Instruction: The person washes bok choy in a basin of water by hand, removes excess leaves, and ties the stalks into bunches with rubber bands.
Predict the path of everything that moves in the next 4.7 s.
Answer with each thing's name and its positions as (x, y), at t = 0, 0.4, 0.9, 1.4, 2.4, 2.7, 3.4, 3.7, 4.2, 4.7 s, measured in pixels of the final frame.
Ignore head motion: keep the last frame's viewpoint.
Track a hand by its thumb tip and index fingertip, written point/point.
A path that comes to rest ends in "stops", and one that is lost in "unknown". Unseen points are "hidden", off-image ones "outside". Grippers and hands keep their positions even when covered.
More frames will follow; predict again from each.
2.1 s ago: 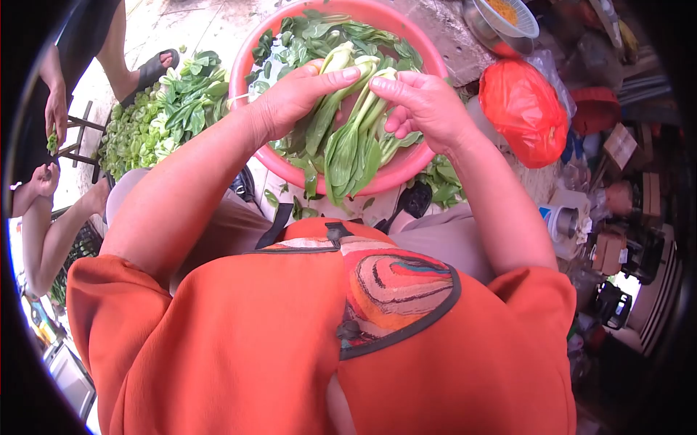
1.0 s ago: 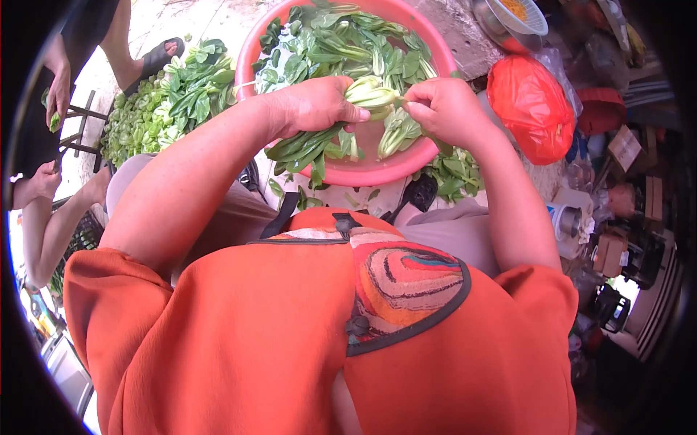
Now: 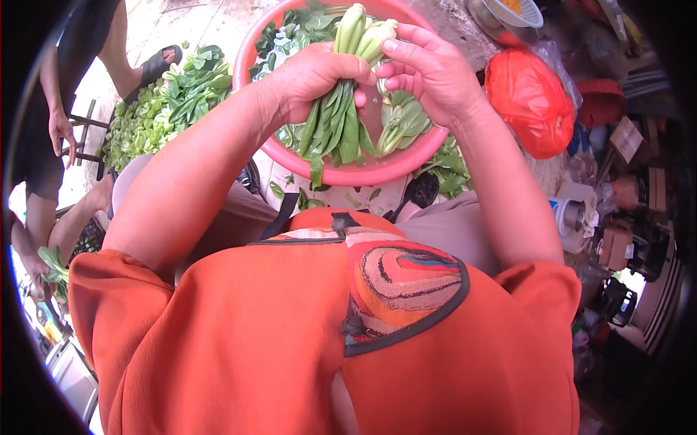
bunch of bok choy: (343, 92) (347, 89) (334, 87) (366, 98) (346, 86) (336, 81) (360, 89) (363, 109) (371, 108) (345, 65)
left hand: (369, 79)/(373, 73) (386, 67)/(390, 70) (361, 72)/(381, 67) (402, 101)/(408, 85) (370, 84)/(372, 79) (360, 75)/(365, 74) (386, 98)/(391, 82) (404, 105)/(400, 95) (402, 115)/(400, 114) (358, 47)/(360, 49)
right hand: (390, 36)/(378, 33) (375, 35)/(374, 32) (375, 27)/(377, 21) (371, 67)/(378, 49) (400, 72)/(397, 53) (429, 92)/(424, 77) (398, 43)/(401, 40) (371, 52)/(394, 38) (375, 52)/(388, 52) (385, 41)/(365, 36)

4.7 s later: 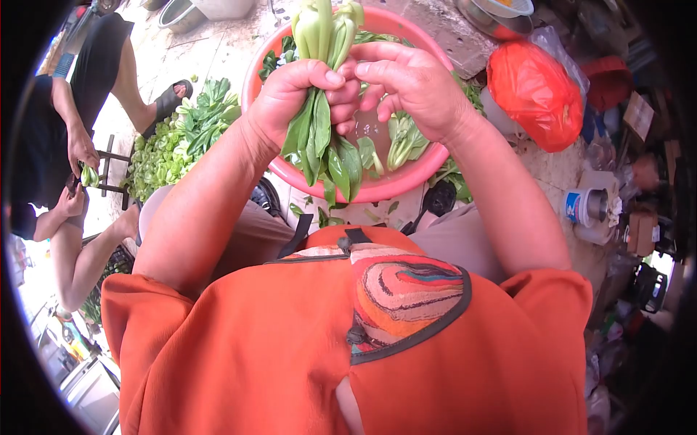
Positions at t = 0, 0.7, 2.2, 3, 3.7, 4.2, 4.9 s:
bunch of bok choy: (323, 96) (310, 107) (343, 147) (320, 94) (360, 112) (366, 127) (365, 154)
thin rubber band: hidden (365, 107) hidden (375, 94) hidden hidden hidden
left hand: (331, 77)/(336, 77) (317, 101)/(327, 94) (372, 174)/(373, 151) (349, 81)/(344, 79) (388, 138)/(370, 93) (383, 151)/(353, 116) (372, 175)/(343, 154)
right hand: (357, 65)/(343, 62) (371, 100)/(359, 111) (370, 153)/(377, 99) (399, 102)/(402, 117) (438, 68)/(396, 78) (407, 98)/(397, 100) (375, 142)/(373, 139)

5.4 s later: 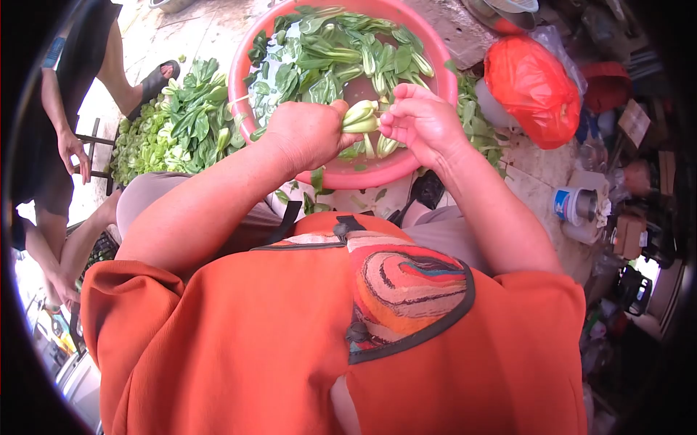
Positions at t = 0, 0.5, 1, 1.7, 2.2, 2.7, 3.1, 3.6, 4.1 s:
bunch of bok choy: (353, 120) (358, 149) (346, 138) (272, 86) (229, 93) (190, 102) stops
bunch of bok choy: (388, 144) (388, 144) (388, 144) (388, 144) (395, 113) (396, 120) (327, 94) (289, 123) (297, 118)
left hand: (362, 142)/(328, 123) (353, 163)/(333, 144) (344, 148)/(329, 128) (267, 98)/(267, 84) (228, 79)/(224, 45) (269, 99)/(268, 73) (312, 121)/(299, 94) (314, 90)/(329, 94) (322, 94)/(329, 98)
right hand: (389, 108)/(390, 95) (374, 131)/(377, 124) (359, 141)/(353, 129) (374, 152)/(375, 146) (390, 148)/(385, 141) (366, 152)/(364, 134) (332, 92)/(340, 88) (333, 74)/(341, 81) (348, 69)/(350, 81)

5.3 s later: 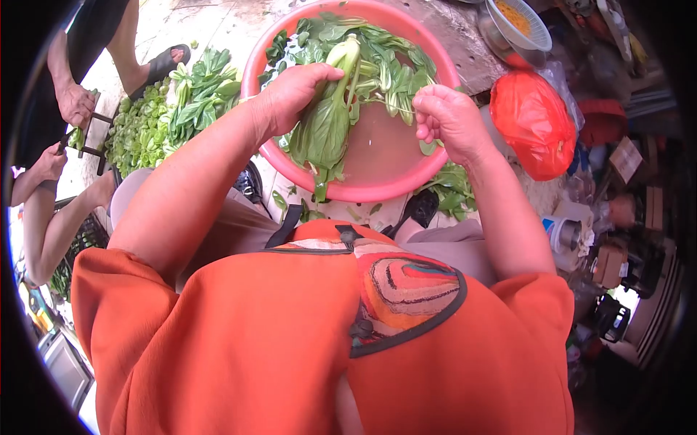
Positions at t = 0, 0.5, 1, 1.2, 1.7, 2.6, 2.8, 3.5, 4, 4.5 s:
bunch of bok choy: (330, 111) (334, 107) (336, 128) (323, 124) (314, 107) (370, 113) (365, 138) (333, 93) (328, 76) (315, 81)
bok choy leaf: hidden hidden (378, 168) (407, 171) (433, 154) hidden hidden hidden hidden hidden
left hand: (339, 73)/(351, 85) (360, 78)/(360, 81) (373, 117)/(373, 120) (347, 131)/(345, 124) (330, 115)/(339, 108) (373, 123)/(366, 97) (380, 84)/(378, 73) (358, 82)/(357, 80) (364, 76)/(342, 77) (353, 79)/(336, 74)
right hand: (419, 95)/(419, 104) (431, 104)/(432, 92) (386, 116)/(380, 96) (395, 136)/(388, 115) (415, 123)/(400, 99) (381, 92)/(388, 78) (401, 110)/(398, 86) (445, 63)/(441, 61) (392, 115)/(400, 108) (396, 138)/(397, 138)

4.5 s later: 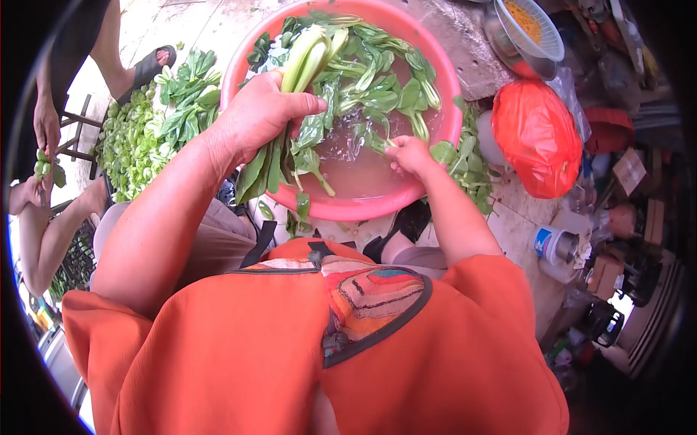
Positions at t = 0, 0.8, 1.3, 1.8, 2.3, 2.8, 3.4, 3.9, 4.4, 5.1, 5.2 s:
bunch of bok choy: (283, 109) (306, 177) (316, 185) (325, 204) (324, 192) (308, 168) (315, 173) (297, 142) (324, 197) (273, 148) (292, 158)
thin rubber band: hidden hidden hidden hidden hidden (349, 125) (393, 131) (344, 153) (359, 141) (385, 121) (406, 115)
left hand: (326, 106)/(308, 99) (367, 180)/(370, 132) (366, 170)/(370, 155) (379, 196)/(377, 180) (372, 161)/(364, 164) (333, 106)/(326, 119) (351, 127)/(344, 131) (336, 102)/(335, 100) (360, 205)/(370, 171) (342, 94)/(332, 92) (364, 105)/(354, 102)
right hand: (387, 151)/(387, 150) (390, 130)/(399, 147) (362, 108)/(375, 131) (355, 122)/(374, 101) (391, 87)/(377, 82) (364, 138)/(355, 128) (425, 109)/(409, 120) (354, 171)/(330, 146) (355, 188)/(378, 116) (455, 131)/(438, 138) (491, 138)/(463, 120)

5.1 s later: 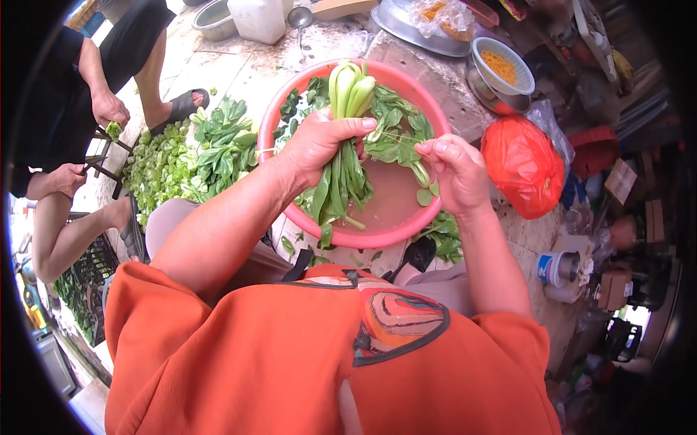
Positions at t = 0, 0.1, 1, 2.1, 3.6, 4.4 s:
bunch of bok choy: (343, 141) (354, 145) (366, 194) (234, 180) stops
bok choy plant: hidden hidden hidden (352, 200) (386, 166) (368, 150)
thin rubber band: (397, 141) (409, 133) hidden hidden hidden hidden
left hand: (373, 124)/(365, 125) (386, 129)/(378, 131) (364, 208)/(361, 181) (290, 149)/(291, 125) (325, 196)/(332, 174) (350, 211)/(376, 172)
right hand: (440, 145)/(430, 151) (459, 139)/(441, 131) (379, 177)/(376, 169) (369, 214)/(369, 213) (403, 176)/(405, 169) (393, 190)/(395, 175)

